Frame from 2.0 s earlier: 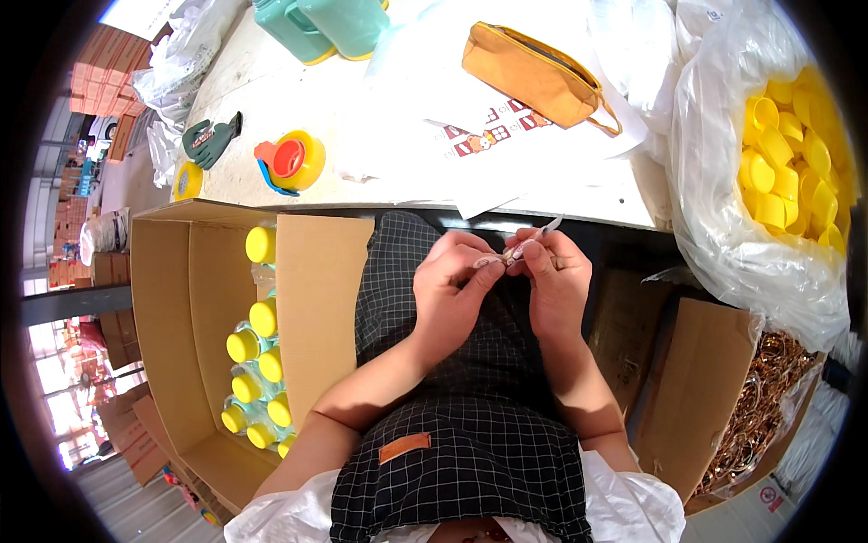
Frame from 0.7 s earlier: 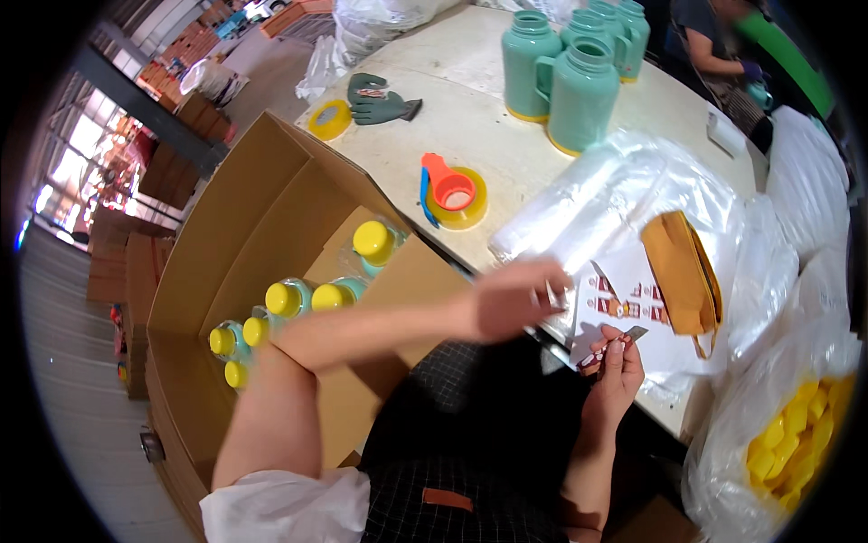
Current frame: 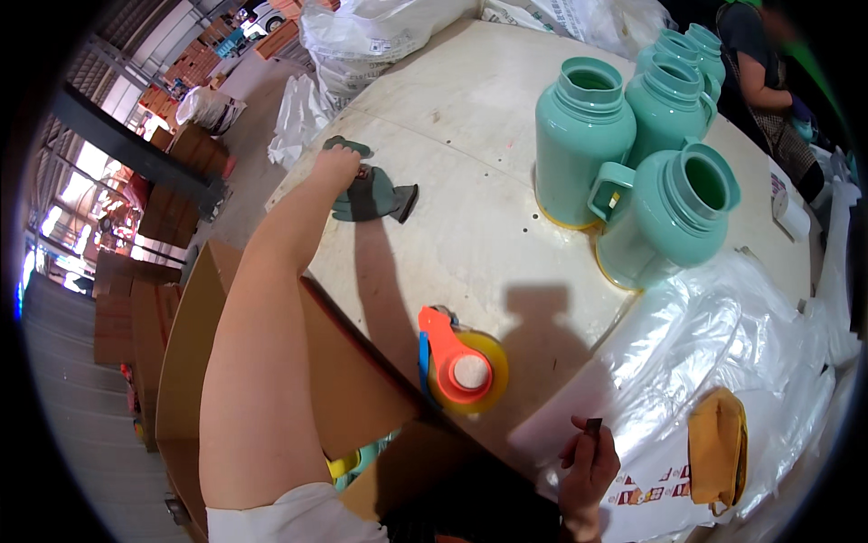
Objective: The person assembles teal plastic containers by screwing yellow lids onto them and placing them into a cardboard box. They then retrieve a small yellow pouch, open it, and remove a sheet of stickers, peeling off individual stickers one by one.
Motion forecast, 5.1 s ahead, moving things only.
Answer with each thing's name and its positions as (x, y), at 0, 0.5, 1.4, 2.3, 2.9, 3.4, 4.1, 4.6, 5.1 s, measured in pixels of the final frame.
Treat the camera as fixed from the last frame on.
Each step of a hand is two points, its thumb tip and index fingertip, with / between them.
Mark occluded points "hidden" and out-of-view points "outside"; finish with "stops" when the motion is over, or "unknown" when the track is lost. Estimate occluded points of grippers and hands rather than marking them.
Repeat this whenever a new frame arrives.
sticker-wrapped utility blade: (587, 441) (570, 338) stops
sticker-wrapped utility blade: (362, 172) (386, 170) (628, 481) (648, 499) (651, 508) (662, 505) (643, 491) (640, 495) outside
red cartoon sticker: (643, 495) (643, 495) (643, 495) hidden hidden outside outside outside outside
left hand: (350, 168)/(349, 165) (385, 163)/(377, 167) (633, 462)/(627, 460) (654, 481)/(670, 477) (656, 480)/(666, 482) outside (564, 530)/(564, 525) (569, 530)/(570, 524) outside
right hand: (587, 435)/(575, 422) (566, 353)/(571, 343) (629, 528)/(641, 512) (644, 489)/(660, 470) (649, 495)/(662, 471) outside (645, 465)/(670, 462) (627, 468)/(664, 469) (621, 532)/(628, 525)

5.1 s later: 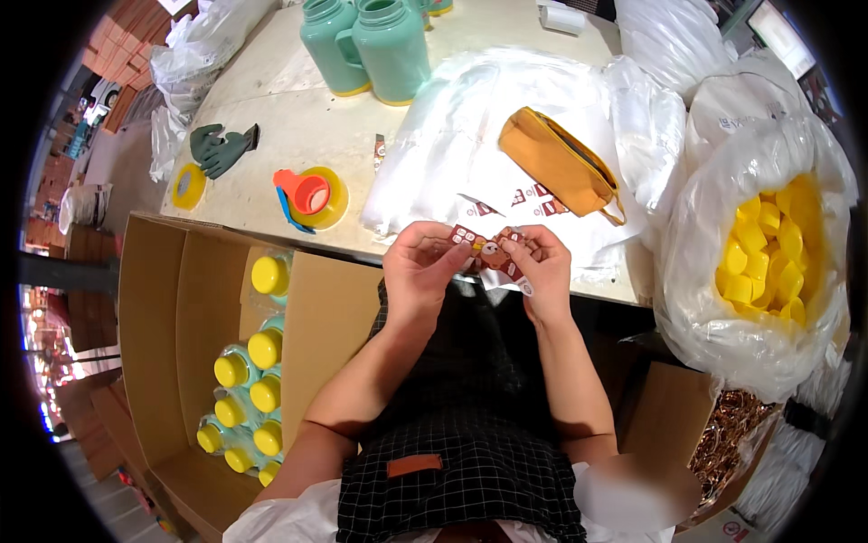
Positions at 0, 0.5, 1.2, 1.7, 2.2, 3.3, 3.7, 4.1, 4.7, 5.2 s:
sticker-wrapped utility blade: (510, 242) (521, 277) (532, 300) (539, 304) (540, 306) (509, 297) (497, 315) (493, 335) (500, 341) (492, 336)
red cartoon sticker: (490, 254) (509, 276) (516, 293) (520, 297) (519, 297) (507, 313) (509, 284) (507, 287) (507, 292) (481, 319)
left hand: (465, 247)/(458, 235) (487, 269)/(478, 257) (487, 281)/(476, 274) (492, 285)/(478, 277) (492, 285)/(478, 277) (489, 287)/(485, 284) (477, 278)/(482, 286) (469, 285)/(483, 297) (472, 291)/(489, 277) (475, 334)/(481, 303)
right hand: (505, 243)/(507, 234) (511, 274)/(517, 261) (509, 288)/(512, 273) (511, 293)/(514, 279) (512, 290)/(513, 280) (496, 303)/(504, 285) (495, 303)/(516, 277) (505, 281)/(499, 282) (500, 311)/(481, 314) (500, 333)/(503, 323)

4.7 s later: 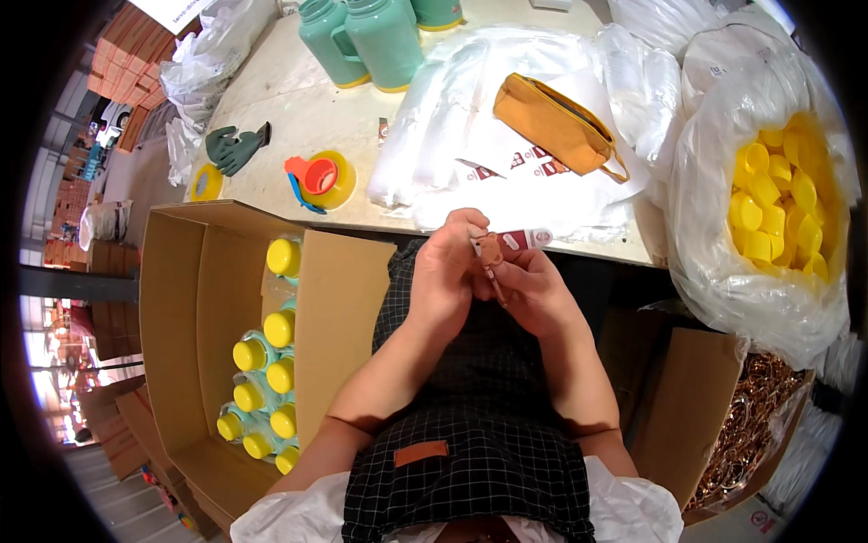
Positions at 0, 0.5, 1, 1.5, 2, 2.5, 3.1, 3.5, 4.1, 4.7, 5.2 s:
sticker-wrapped utility blade: (491, 278) (481, 272) (484, 276) (480, 275) (477, 283) (480, 266) (513, 256) (521, 259) (545, 239) (557, 214) (547, 214)
red cartoon sticker: (505, 242) (481, 271) (480, 255) (483, 248) (482, 257) (475, 249) (477, 264) (481, 268) hidden hidden hidden
red cartoon sticker: (483, 172) (483, 172) (483, 172) (483, 172) (483, 172) (483, 172) (483, 172) (483, 172) (483, 172) (483, 172) (503, 158)
left hand: (464, 236)/(484, 227) (473, 284)/(476, 249) (477, 265)/(475, 259) (466, 256)/(461, 263) (474, 264)/(469, 259) (469, 260)/(464, 261) (476, 273)/(470, 270) (483, 267)/(474, 269) (490, 230)/(491, 234) (507, 164)/(513, 143) (513, 152)/(516, 144)
right hand: (496, 258)/(479, 264) (499, 282)/(502, 273) (500, 287)/(503, 277) (488, 281)/(494, 273) (481, 287)/(487, 285) (492, 278)/(499, 274) (500, 280)/(502, 264) (505, 277)/(509, 270) (545, 243)/(541, 239) (559, 217)/(550, 216) (548, 218)/(542, 216)

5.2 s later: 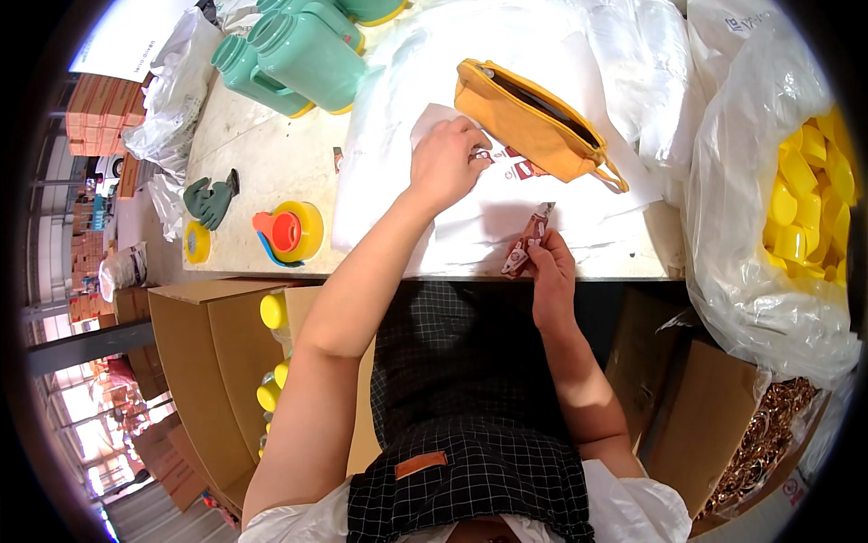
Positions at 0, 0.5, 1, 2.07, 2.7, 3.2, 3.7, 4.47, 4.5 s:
sticker-wrapped utility blade: (530, 239) (537, 238) (547, 231) (519, 286) (508, 310) (510, 315) (504, 318) (496, 346) (496, 347)
red cartoon sticker: (481, 157) (485, 150) (470, 151) (495, 318) (489, 320) (490, 315) (490, 305) (524, 298) (525, 299)
left hand: (482, 162)/(484, 151) (482, 157)/(481, 150) (469, 179)/(466, 177) (428, 300)/(412, 285) (435, 314)/(417, 286) (435, 323)/(414, 302) (431, 332)/(430, 328) (440, 346)/(443, 328) (439, 347)/(441, 332)
right hand: (532, 243)/(523, 242) (539, 243)/(529, 240) (544, 234)/(536, 226) (492, 303)/(489, 285) (483, 327)/(482, 301) (482, 330)/(483, 305) (482, 328)/(483, 317) (459, 352)/(463, 339) (459, 353)/(463, 341)

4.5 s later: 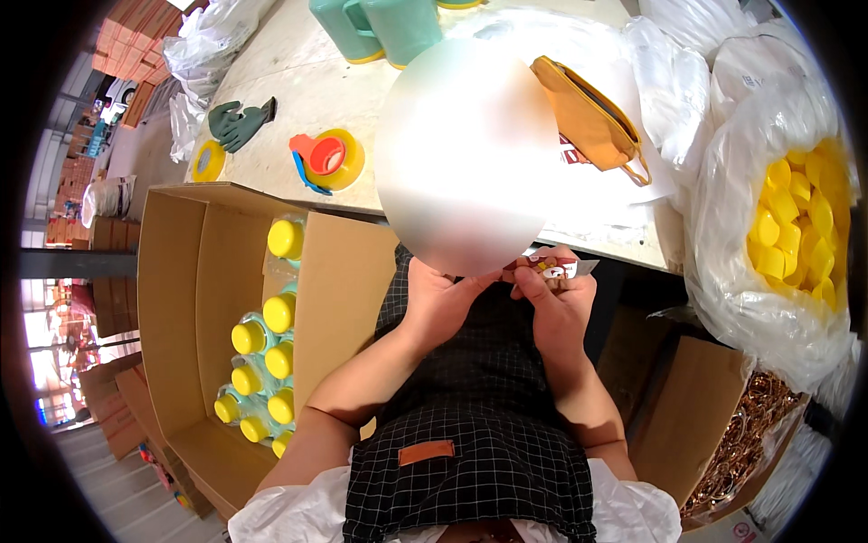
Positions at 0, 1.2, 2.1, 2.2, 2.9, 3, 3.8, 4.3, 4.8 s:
sticker-wrapped utility blade: (553, 269) (528, 265) (526, 268) (538, 268) (540, 269) (536, 270) (520, 268) (517, 276) (509, 275)
red cartoon sticker: (545, 267) (511, 297) (492, 276) (506, 274) (501, 288) (488, 288) (482, 293) hidden hidden
left hand: (498, 265)/(500, 252) (477, 303)/(487, 292) (472, 284)/(471, 277) (480, 288)/(479, 275) (480, 293)/(494, 269) (466, 277)/(482, 265) (495, 302)/(482, 303) (487, 301)/(491, 284) (494, 317)/(487, 311)
right hand: (522, 267)/(522, 261) (507, 274)/(497, 271) (508, 277)/(497, 274) (506, 275)/(500, 273) (512, 275)/(505, 281) (508, 276)/(501, 281) (496, 281)/(498, 284) (506, 269)/(519, 281) (494, 277)/(502, 290)

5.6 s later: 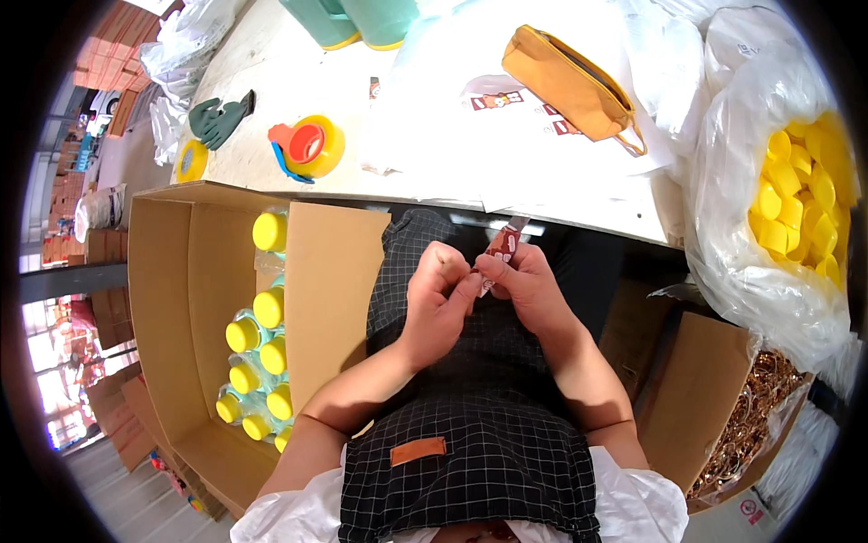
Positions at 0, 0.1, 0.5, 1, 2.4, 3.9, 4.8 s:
sticker-wrapped utility blade: (502, 250) (508, 246) (561, 184) (577, 198) (550, 143) (549, 143) (561, 159)
red cartoon sticker: (495, 100) (495, 100) (495, 100) (495, 100) (506, 100) (505, 99) (493, 133)
left hand: (476, 273)/(465, 280) (476, 262)/(474, 269) (502, 117)/(503, 110) (521, 134)/(529, 117) (500, 99)/(504, 92) (506, 100)/(504, 94) (508, 172)/(464, 75)
right hand: (484, 257)/(490, 271) (492, 248)/(496, 261) (553, 176)/(542, 182) (570, 188)/(557, 185) (540, 136)/(534, 133) (539, 137)/(535, 134) (561, 153)/(539, 149)

